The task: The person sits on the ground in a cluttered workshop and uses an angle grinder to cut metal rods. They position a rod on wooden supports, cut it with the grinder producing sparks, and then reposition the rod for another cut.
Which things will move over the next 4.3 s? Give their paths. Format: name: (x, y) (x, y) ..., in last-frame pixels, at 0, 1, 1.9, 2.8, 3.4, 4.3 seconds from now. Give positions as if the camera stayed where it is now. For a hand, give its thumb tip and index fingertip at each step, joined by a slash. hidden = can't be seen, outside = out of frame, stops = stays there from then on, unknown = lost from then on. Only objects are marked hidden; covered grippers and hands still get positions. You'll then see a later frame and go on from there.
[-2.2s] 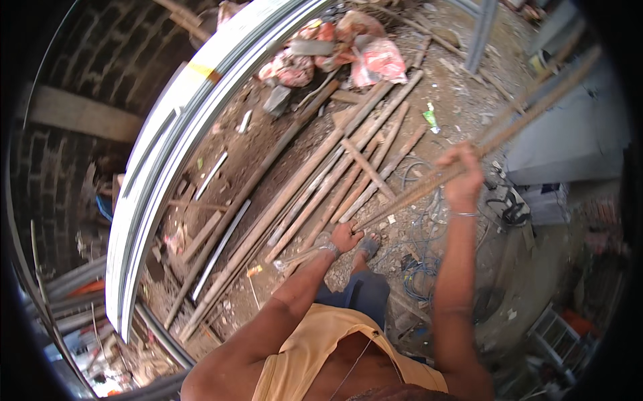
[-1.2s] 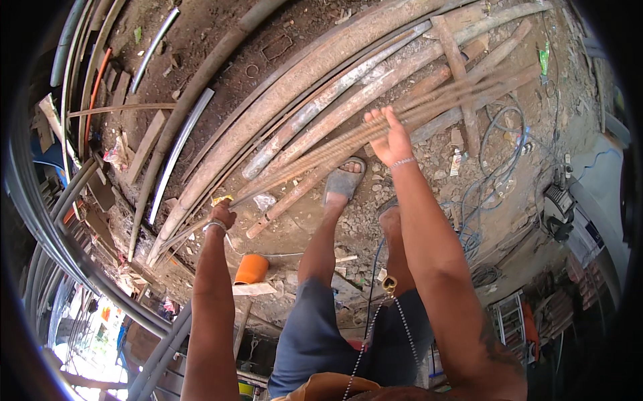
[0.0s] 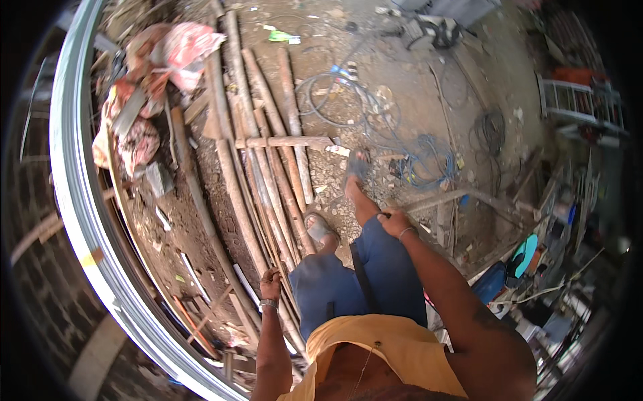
left hand: (277, 273)/(277, 268) (403, 121)/(399, 103) (459, 65)/(451, 64) (516, 86)/(510, 84) (559, 111)/(556, 109) (563, 97)/(559, 95)
right hand: (380, 216)/(384, 211) (402, 167)/(400, 171) (473, 183)/(470, 183) (513, 184)/(512, 184) (548, 184)/(545, 188) (554, 180)/(550, 189)

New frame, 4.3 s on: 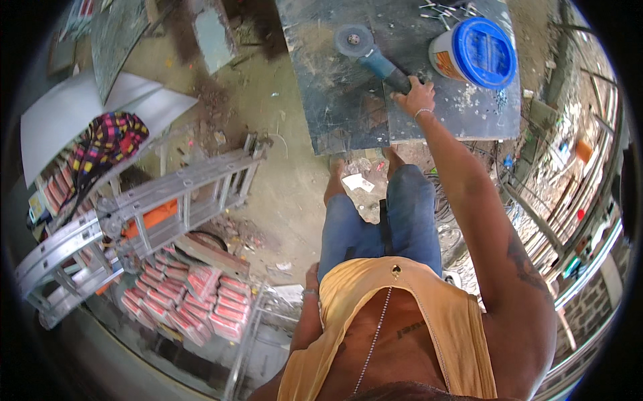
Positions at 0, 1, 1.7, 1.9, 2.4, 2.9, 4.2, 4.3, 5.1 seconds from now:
blue corded angle grinder: (378, 63) (388, 190) (504, 326) (509, 314) (528, 319) (521, 309) (543, 301) (544, 303) (536, 288)
left hand: (319, 263)/(323, 259) (383, 188)/(383, 195) (490, 322)/(487, 308) (495, 312)/(492, 301) (522, 312)/(518, 304) (518, 304)/(512, 299) (541, 290)/(540, 285) (543, 292)/(542, 287) (534, 284)/(534, 279)
right hand: (393, 96)/(411, 79) (435, 296)/(454, 287) (431, 384)/(444, 381) (425, 382)/(436, 378) (444, 356)/(443, 351) (433, 273)/(432, 271) (487, 322)/(482, 323) (487, 328)/(481, 330) (505, 314)/(502, 314)

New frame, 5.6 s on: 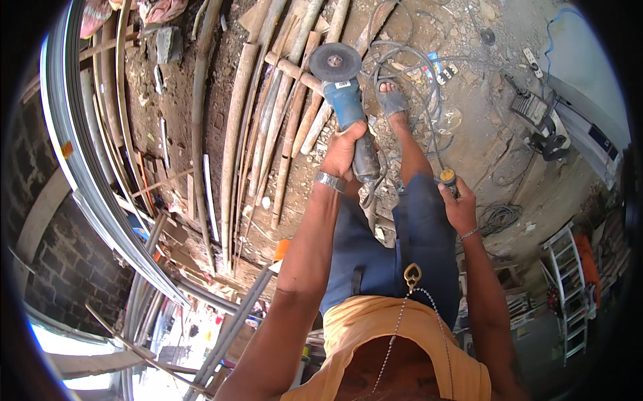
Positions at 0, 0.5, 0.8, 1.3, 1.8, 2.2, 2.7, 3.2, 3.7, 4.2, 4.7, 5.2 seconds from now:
blue corded angle grinder: (347, 103) (366, 80) (364, 75) (328, 79) (330, 83) (338, 81) (342, 78) (341, 77) (365, 56) (379, 46) (391, 47) (400, 48)
left hand: (362, 123)/(366, 130) (374, 98)/(373, 102) (369, 89)/(372, 92) (328, 93)/(338, 91) (331, 94)/(340, 91) (341, 92)/(348, 97) (348, 90)/(353, 91) (349, 90)/(352, 91) (369, 73)/(378, 71) (396, 85)/(391, 73) (402, 85)/(396, 73) (409, 85)/(398, 70)
right hand: (443, 185)/(446, 178) (437, 125)/(443, 126) (453, 97)/(459, 103) (457, 87)/(459, 96) (459, 83)/(461, 93) (454, 80)/(464, 89) (448, 76)/(459, 81) (447, 74)/(456, 78) (373, 58)/(365, 63) (376, 51)/(378, 52) (402, 37)/(390, 43) (409, 38)/(398, 44)

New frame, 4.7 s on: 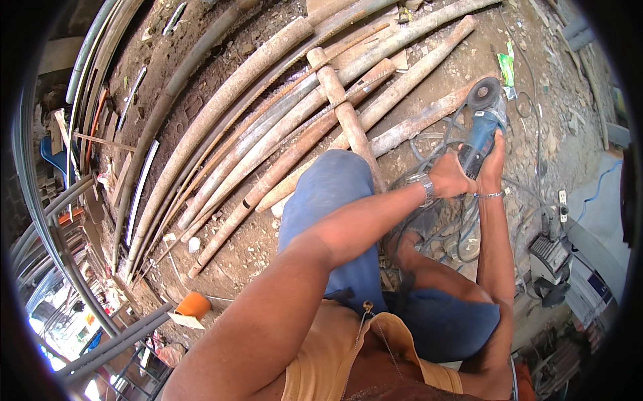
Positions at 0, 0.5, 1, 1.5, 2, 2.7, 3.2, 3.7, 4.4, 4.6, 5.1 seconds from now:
single rusty rebar rod: (261, 156) (261, 156) (261, 156) (261, 156) (261, 156) (261, 156) (261, 156) (277, 145) (281, 153) stops
blue corded angle grinder: (482, 133) (487, 140) (484, 129) hidden (538, 90) (469, 103) (473, 110) (458, 104) (456, 93) (451, 98) (444, 101)
left hand: (475, 187)/(467, 169) (476, 191)/(465, 166) (476, 190)/(455, 162) (475, 205)/(477, 189) (286, 67)/(288, 56) (364, 142)/(370, 143) (375, 126)/(386, 124) (315, 119)/(306, 115) (336, 118)/(334, 117) stops
right hand: (500, 129)/(479, 128) (504, 133)/(484, 134) (464, 131)/(470, 129) unknown

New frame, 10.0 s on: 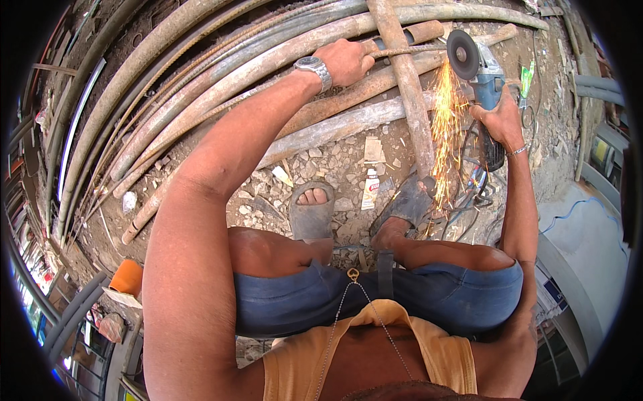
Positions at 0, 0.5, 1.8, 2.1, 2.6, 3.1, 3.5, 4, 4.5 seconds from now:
single rusty rebar rod: (259, 87) (259, 87) (257, 89) (257, 88) (247, 95) (227, 105) (253, 93) stops
left hand: (371, 60)/(357, 58) (371, 60)/(357, 60) (366, 61)/(357, 58) (366, 60)/(360, 58) (372, 60)/(368, 58) (377, 61)/(370, 61) (373, 60)/(366, 57) stops

